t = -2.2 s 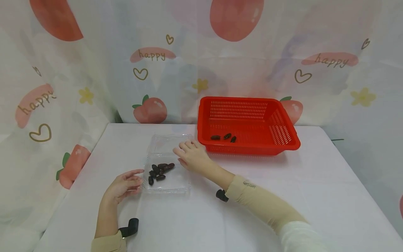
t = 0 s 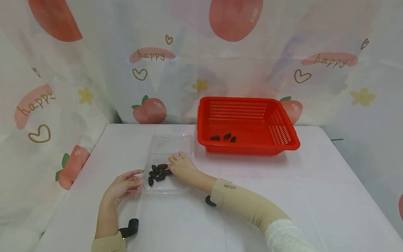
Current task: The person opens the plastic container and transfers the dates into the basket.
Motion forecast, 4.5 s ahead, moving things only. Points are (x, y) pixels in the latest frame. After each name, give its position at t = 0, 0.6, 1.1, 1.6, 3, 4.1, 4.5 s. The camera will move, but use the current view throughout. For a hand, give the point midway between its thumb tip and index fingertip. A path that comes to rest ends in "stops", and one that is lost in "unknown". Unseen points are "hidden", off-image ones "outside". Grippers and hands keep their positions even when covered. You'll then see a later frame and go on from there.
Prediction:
dark brown date: (168, 172) (167, 166) (170, 157) (187, 143) (239, 122) (242, 129) (252, 139)
right hand: (180, 168) (178, 165) (183, 156) (200, 143) (249, 123) (250, 128) (250, 127)

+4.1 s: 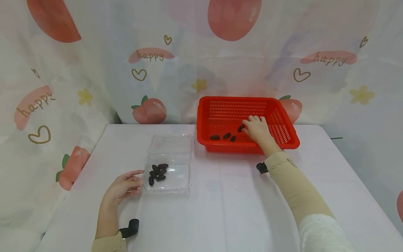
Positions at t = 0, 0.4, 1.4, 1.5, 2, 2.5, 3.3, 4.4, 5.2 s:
dark brown date: (241, 128) (252, 138) stops
right hand: (250, 127) (250, 126) (215, 133) (210, 136) (191, 149) (176, 165) (170, 175) (171, 177) (168, 176)

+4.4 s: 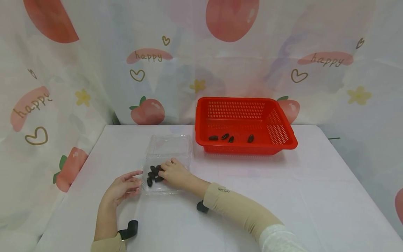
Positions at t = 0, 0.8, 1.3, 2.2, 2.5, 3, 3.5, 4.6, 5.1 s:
dark brown date: (159, 179) hidden hidden (180, 152) (190, 145) (208, 132) (225, 125) (235, 125) (234, 129)
right hand: (169, 178) (166, 177) (167, 172) (191, 152) (200, 145) (218, 134) (234, 126) (244, 126) (243, 128)

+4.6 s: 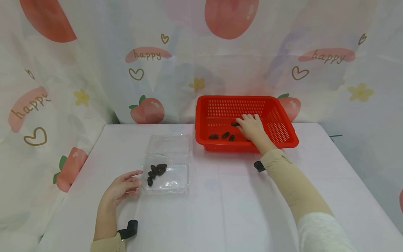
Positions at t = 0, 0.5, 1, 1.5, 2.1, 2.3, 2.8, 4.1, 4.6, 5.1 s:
right hand: (244, 125) (243, 127) (244, 125) (237, 118) (206, 129) (196, 136) (180, 152) (170, 170) (171, 172) (170, 173)

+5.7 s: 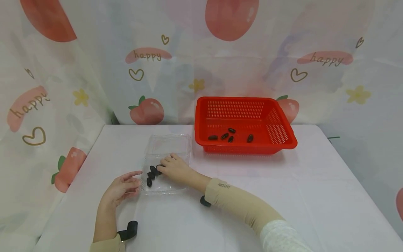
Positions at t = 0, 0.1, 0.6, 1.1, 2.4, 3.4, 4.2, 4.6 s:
dark brown date: (158, 173) (158, 172) (161, 168) (178, 148) (227, 124) (242, 123) (241, 128) (237, 133)
right hand: (168, 171) (168, 170) (171, 164) (188, 148) (236, 125) (249, 123) stops

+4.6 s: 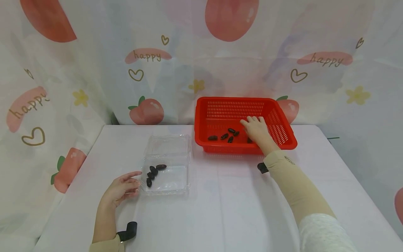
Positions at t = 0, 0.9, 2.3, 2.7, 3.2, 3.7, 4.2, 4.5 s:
right hand: (249, 126) (213, 124) (170, 166) (171, 166) (173, 167) (173, 170) stops

